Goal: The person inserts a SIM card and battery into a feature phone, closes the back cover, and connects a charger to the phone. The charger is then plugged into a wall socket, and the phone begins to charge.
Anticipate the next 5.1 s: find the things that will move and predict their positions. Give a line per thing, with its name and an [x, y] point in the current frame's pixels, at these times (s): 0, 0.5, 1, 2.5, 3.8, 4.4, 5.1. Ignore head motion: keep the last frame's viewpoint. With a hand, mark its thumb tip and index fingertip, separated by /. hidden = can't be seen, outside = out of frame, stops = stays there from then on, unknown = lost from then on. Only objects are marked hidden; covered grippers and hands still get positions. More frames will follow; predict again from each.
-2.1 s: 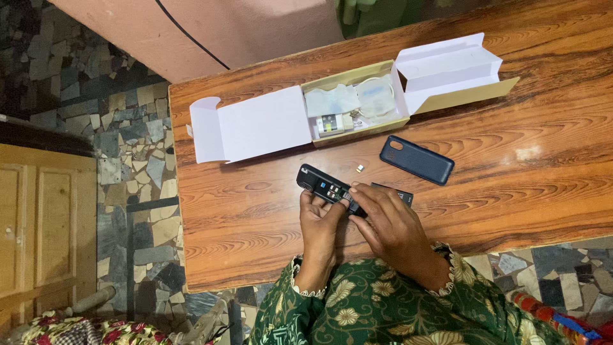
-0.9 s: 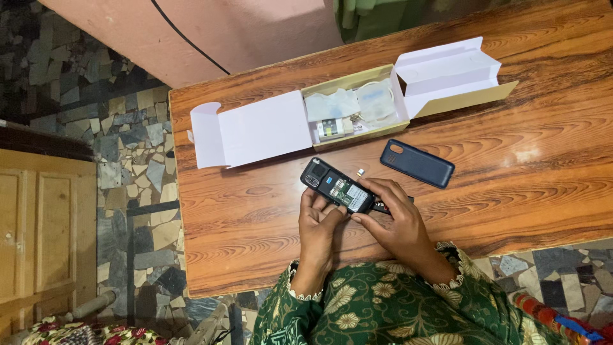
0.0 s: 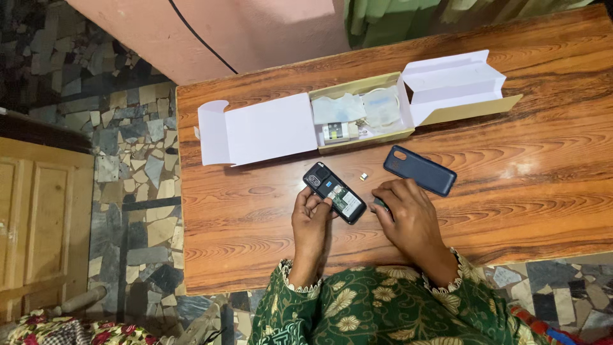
small SIM card: [364, 176] [364, 176] [359, 177] [365, 191] [363, 204] [360, 201] [355, 195]
left hand: [328, 200]/[319, 184] [331, 199]/[322, 182] [334, 199]/[316, 181] [345, 205]/[311, 170] [360, 208]/[358, 206] [354, 204]/[357, 203] [352, 220]/[315, 166]
right hand: [373, 206]/[376, 191] [361, 181]/[365, 176] [359, 181]/[363, 174] [368, 197]/[364, 184] [369, 205]/[369, 205] [367, 206]/[364, 200] [360, 196]/[363, 192]

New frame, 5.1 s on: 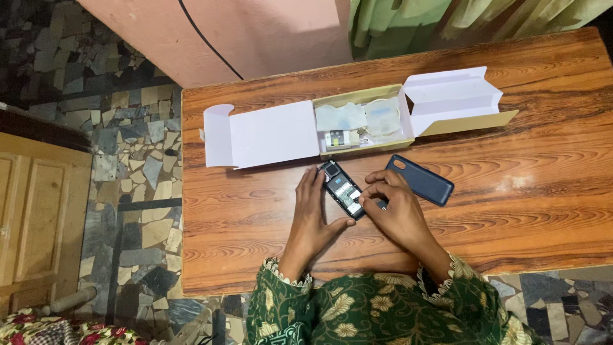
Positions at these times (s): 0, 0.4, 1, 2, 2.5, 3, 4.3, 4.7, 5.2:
dark blue phone back cover: [420, 180] [420, 180] [420, 180] [415, 172] stops
left hand: [354, 225]/[320, 170] [354, 223]/[323, 173] [357, 223]/[326, 174] [357, 222]/[325, 175] [357, 222]/[325, 175] [358, 222]/[325, 177] [357, 221]/[325, 179] [357, 221]/[324, 179] [332, 204]/[322, 176]
right hand: [362, 201]/[366, 198] [358, 202]/[358, 196] [358, 202]/[363, 198] [356, 203]/[362, 199] [356, 202]/[360, 197] [353, 202]/[361, 196] [354, 203]/[360, 197] [355, 203]/[359, 197] [349, 224]/[368, 185]

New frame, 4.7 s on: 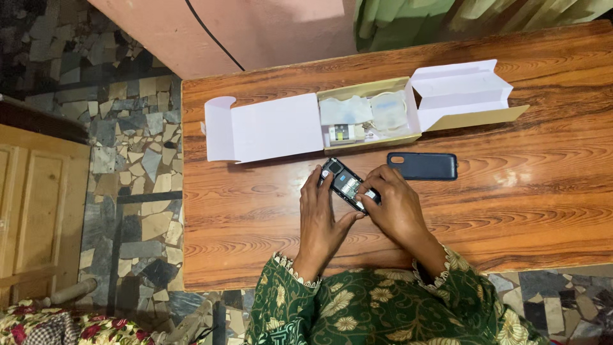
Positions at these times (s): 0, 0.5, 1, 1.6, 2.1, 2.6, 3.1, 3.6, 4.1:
black feature phone: [349, 184] [350, 186] [347, 191] [355, 197] [360, 201] [360, 202] [357, 200] [353, 198] [358, 199]
left hand: [362, 217]/[329, 174] [337, 200]/[327, 171] [339, 196]/[337, 184] [346, 209]/[345, 195] [353, 216]/[352, 201] [352, 215]/[351, 199] [349, 211]/[347, 198] [344, 206]/[344, 196] [349, 207]/[350, 199]
right hand: [360, 198]/[364, 193] [354, 220]/[374, 181] [367, 219]/[376, 179] [378, 216]/[381, 178] [382, 215]/[381, 187] [381, 214]/[383, 192] [377, 214]/[378, 194] [382, 210]/[383, 179] [385, 200]/[378, 188]

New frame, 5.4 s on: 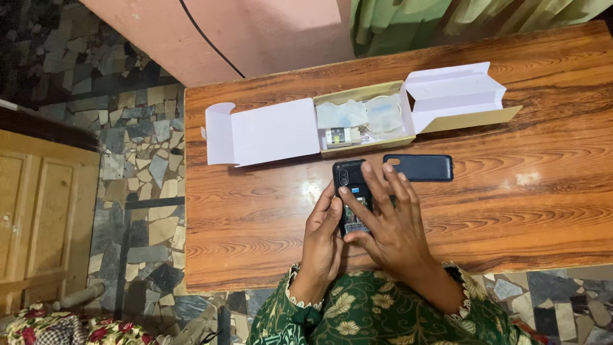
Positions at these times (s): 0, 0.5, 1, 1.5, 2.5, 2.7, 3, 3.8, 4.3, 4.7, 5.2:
black feature phone: [353, 198] [348, 194] [336, 186] [345, 184] [355, 184] [349, 183] [355, 184] [349, 197] [351, 193] [346, 198] [348, 192]
black 3500mAh battery: [396, 219] [396, 219] [396, 219] [396, 219] [396, 219] [396, 219] [396, 219] [400, 217] [404, 225] [381, 222] [379, 215]
left hand: [336, 201]/[342, 180] [331, 196]/[337, 174] [319, 187]/[328, 166] [328, 187]/[334, 164] [328, 184]/[347, 162] [327, 185]/[340, 160] [331, 188]/[340, 164] [334, 195]/[342, 185] [346, 196]/[334, 173] [341, 191]/[330, 175] [380, 229]/[378, 205]
right hand: [343, 240]/[341, 191] [345, 233]/[352, 181] [344, 254]/[339, 214] [345, 236]/[360, 209] [359, 255]/[352, 219] [376, 242]/[378, 215] [371, 242]/[370, 224] [385, 232]/[407, 191] [386, 225]/[401, 197] [393, 200]/[387, 196] [397, 192]/[391, 181]

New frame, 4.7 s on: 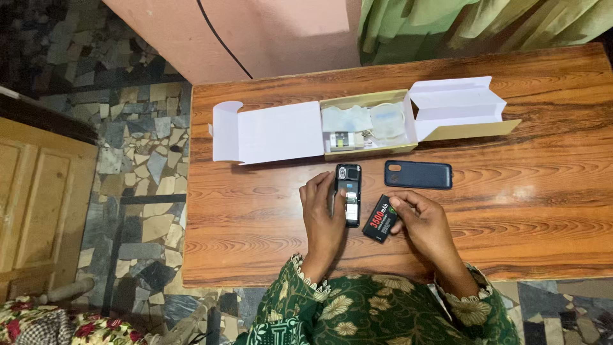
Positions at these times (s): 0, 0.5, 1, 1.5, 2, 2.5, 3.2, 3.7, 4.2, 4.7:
black feature phone: [348, 196] [350, 190] [350, 190] [350, 190] [350, 190] [350, 190] [350, 190] [352, 194] [355, 194] [359, 188]
black 3500mAh battery: [381, 218] [381, 209] [386, 211] [394, 208] [383, 220] [374, 222] [386, 212] [378, 212] [387, 199] [394, 192]
left hand: [341, 191]/[332, 174] [379, 229]/[378, 206] [372, 212]/[378, 203] [396, 240]/[373, 185] [388, 206]/[376, 194] [376, 205]/[376, 190] [329, 189]/[329, 181] [342, 193]/[337, 191] [334, 191]/[345, 179] [356, 209]/[346, 171]
right hand: [392, 201]/[386, 198] [397, 193]/[391, 183] [397, 189]/[385, 184] [395, 203]/[378, 187] [389, 207]/[367, 206] [389, 200]/[367, 201] [386, 202]/[380, 196] [381, 201]/[372, 198] [392, 199]/[392, 172] [405, 189]/[394, 179]

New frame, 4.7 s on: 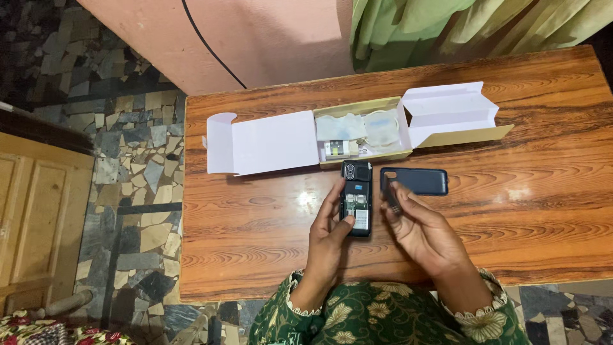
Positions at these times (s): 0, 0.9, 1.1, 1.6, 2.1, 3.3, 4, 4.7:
black feature phone: [356, 198] [375, 199] [376, 199] [370, 194] [371, 195] [372, 199] [373, 201] [371, 205]
black 3500mAh battery: [392, 199] [405, 203] [403, 202] [379, 201] [376, 206] [370, 210] stops
left hand: [354, 218]/[343, 180] [361, 225]/[356, 189] [363, 226]/[356, 188] [363, 224]/[352, 182] [361, 222]/[353, 184] [358, 221]/[355, 188] stops
right hand: [403, 197]/[391, 186] [418, 199]/[409, 182] [416, 201]/[420, 178] [396, 201]/[403, 184] [389, 201]/[392, 182] [375, 206]/[377, 187] [376, 202]/[388, 175] [377, 200]/[384, 175]

